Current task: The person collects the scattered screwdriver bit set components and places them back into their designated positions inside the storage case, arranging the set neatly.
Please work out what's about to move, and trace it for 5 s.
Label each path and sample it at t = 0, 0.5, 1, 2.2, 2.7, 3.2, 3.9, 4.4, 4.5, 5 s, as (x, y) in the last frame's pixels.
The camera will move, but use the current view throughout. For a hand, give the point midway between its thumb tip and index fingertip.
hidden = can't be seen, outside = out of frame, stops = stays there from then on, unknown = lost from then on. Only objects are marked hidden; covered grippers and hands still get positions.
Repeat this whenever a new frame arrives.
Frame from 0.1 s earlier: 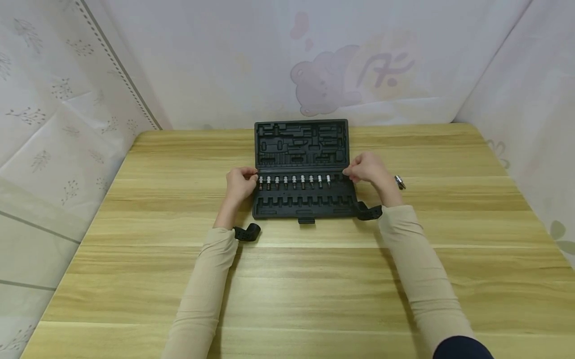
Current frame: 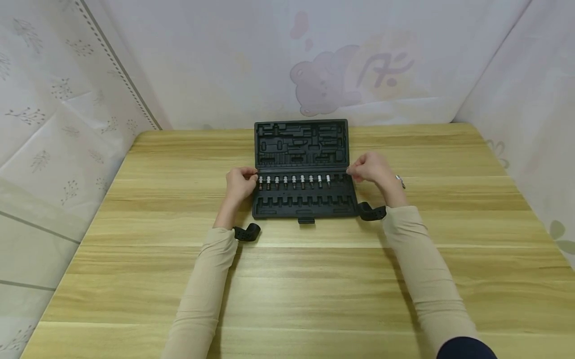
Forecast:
silver socket screwdriver bit: (401, 182) (401, 182) (401, 182) (401, 182) (393, 178) (373, 177) (342, 177) (337, 181) stops
right hand: (361, 173) (382, 171) (400, 172) (412, 179) (402, 176) (383, 173) (353, 176) stops

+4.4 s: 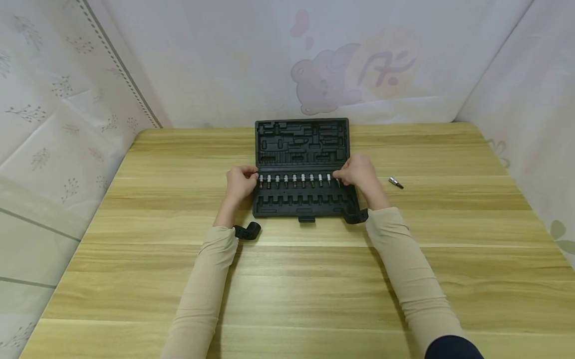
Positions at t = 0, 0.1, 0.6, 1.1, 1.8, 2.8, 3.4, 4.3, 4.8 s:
right hand: (349, 178) (350, 178) (352, 177) (356, 164) (354, 175) (381, 171) (401, 178) (407, 184) (398, 182)

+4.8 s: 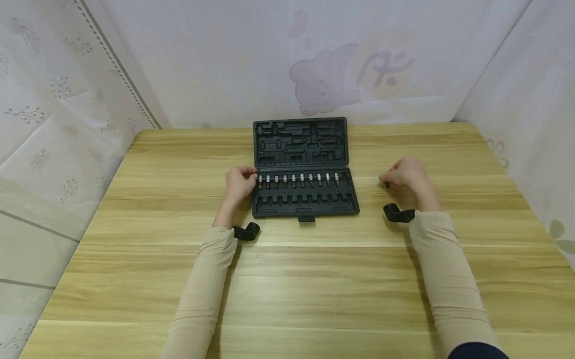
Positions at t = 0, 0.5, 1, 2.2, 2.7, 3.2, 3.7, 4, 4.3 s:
silver socket screwdriver bit: (386, 183) (363, 181) (347, 176) stops
left hand: (265, 172) (266, 172) (265, 172) (266, 172) (266, 172) (266, 173) (264, 148) (265, 143) (264, 142)
right hand: (397, 182) (375, 178) (359, 176) (359, 172) (360, 170) (358, 171) (355, 146) (357, 140) (359, 140)

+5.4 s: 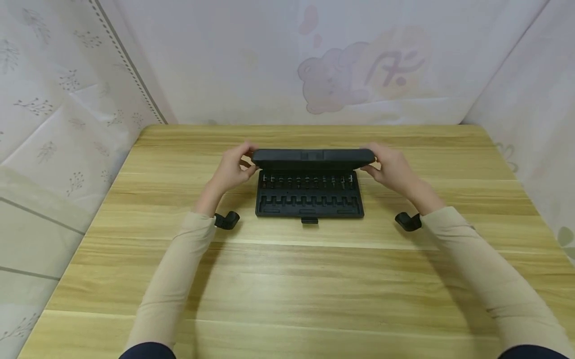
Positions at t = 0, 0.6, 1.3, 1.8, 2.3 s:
left hand: (268, 159) (265, 177) (267, 188) (273, 189) unknown
right hand: (371, 159) (374, 179) (359, 192) (326, 216) unknown

